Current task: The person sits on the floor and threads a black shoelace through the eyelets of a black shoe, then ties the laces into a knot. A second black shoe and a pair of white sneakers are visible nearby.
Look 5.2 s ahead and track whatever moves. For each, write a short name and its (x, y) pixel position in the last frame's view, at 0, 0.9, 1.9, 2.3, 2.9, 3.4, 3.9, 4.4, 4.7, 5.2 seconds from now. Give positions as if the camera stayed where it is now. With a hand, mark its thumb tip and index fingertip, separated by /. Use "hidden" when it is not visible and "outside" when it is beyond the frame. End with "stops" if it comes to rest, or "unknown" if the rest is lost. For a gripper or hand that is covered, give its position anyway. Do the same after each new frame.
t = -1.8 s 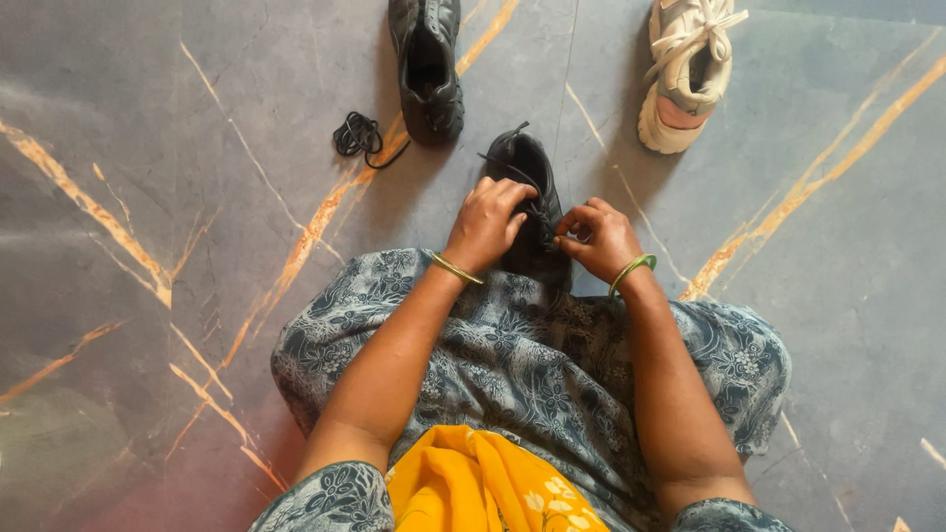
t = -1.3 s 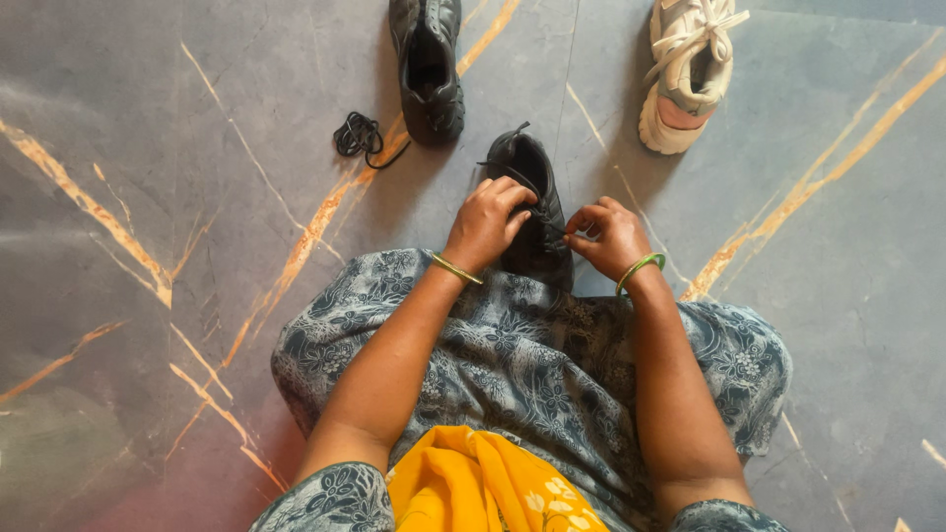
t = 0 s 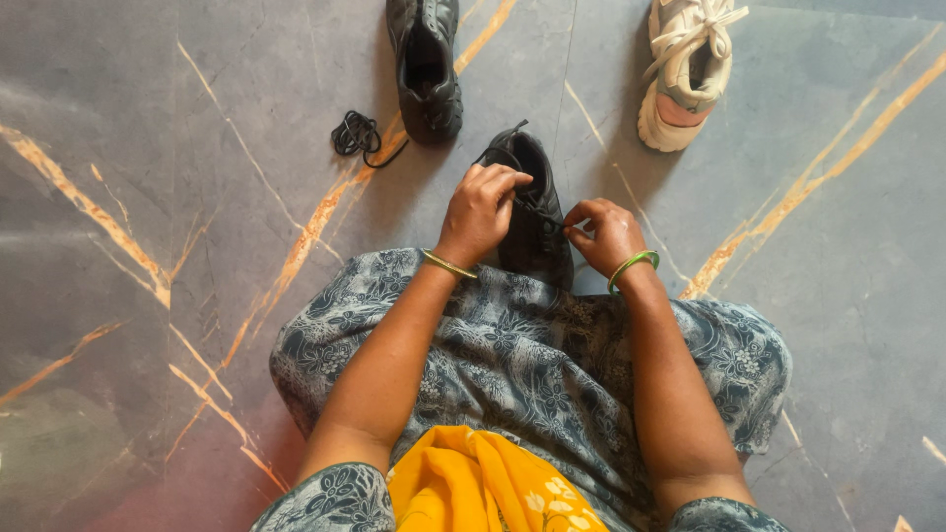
left hand: (511, 192)/(527, 181) (520, 198)/(523, 188) (517, 206)/(522, 200) (523, 212)/(525, 202) (514, 213)/(515, 208) (505, 208)/(509, 204) (505, 214)/(511, 208) (521, 219)/(524, 200) (529, 224)/(529, 205) (530, 222)/(531, 212)
right hand: (569, 234)/(569, 223) (557, 229)/(568, 220) (536, 226)/(553, 222) (540, 225)/(552, 223) (545, 229)/(555, 227) (553, 232)/(562, 228) (549, 240)/(557, 235) (562, 207)/(567, 206) (543, 216)/(549, 212) (553, 201)/(554, 204)

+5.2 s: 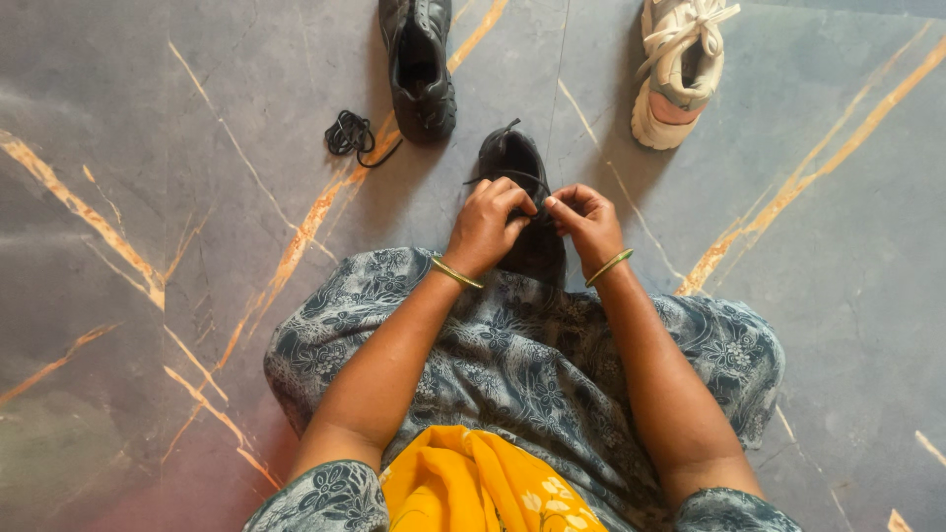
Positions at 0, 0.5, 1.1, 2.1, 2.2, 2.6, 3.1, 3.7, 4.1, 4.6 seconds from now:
left hand: (526, 222)/(527, 212) (527, 222)/(528, 209) (527, 221)/(530, 210) (527, 222)/(527, 208) (527, 221)/(527, 208) (527, 221)/(528, 209) (521, 217)/(525, 204) (519, 216)/(521, 206) (521, 212)/(510, 209) (517, 206)/(504, 204)
right hand: (549, 201)/(551, 204) (547, 213)/(554, 207) (556, 227)/(565, 220) (556, 212)/(551, 199) (549, 215)/(543, 201) (553, 207)/(551, 199) (547, 216)/(560, 212) (534, 228)/(549, 223) stops

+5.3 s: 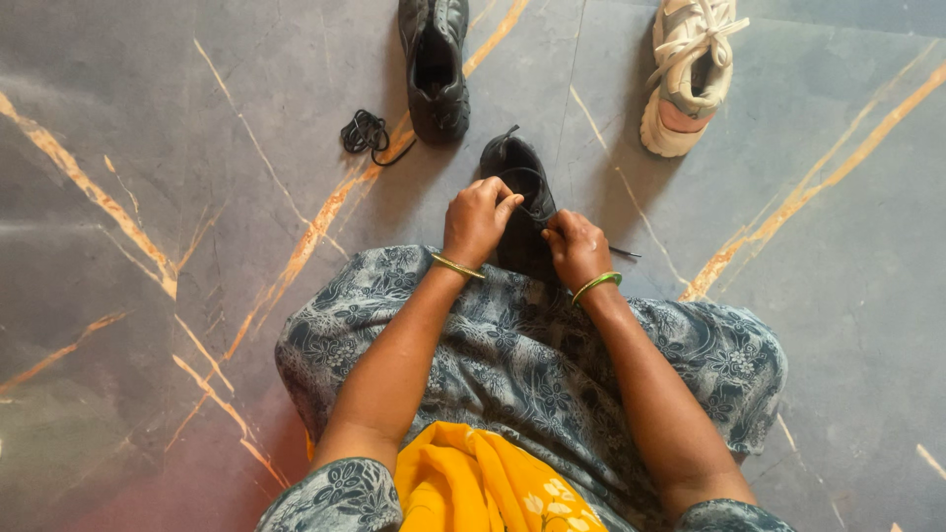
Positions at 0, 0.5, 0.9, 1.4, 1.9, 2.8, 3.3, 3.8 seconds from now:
black shoe: (522, 202) (519, 200) (518, 198) (534, 191) (543, 179) (534, 170) (535, 169) (528, 186)
left hand: (521, 195)/(504, 197) (533, 205)/(525, 195) (523, 188)/(528, 192) (513, 172)/(524, 181) (519, 167)/(530, 180) (516, 162)/(522, 173) (515, 162)/(522, 173) (524, 160)/(530, 156)
right hand: (545, 231)/(554, 227) (547, 233)/(551, 231) (539, 228)/(545, 229) (556, 210)/(558, 211) (564, 196)/(565, 200) (557, 202)/(561, 206) (557, 204)/(561, 209) (575, 189)/(583, 186)

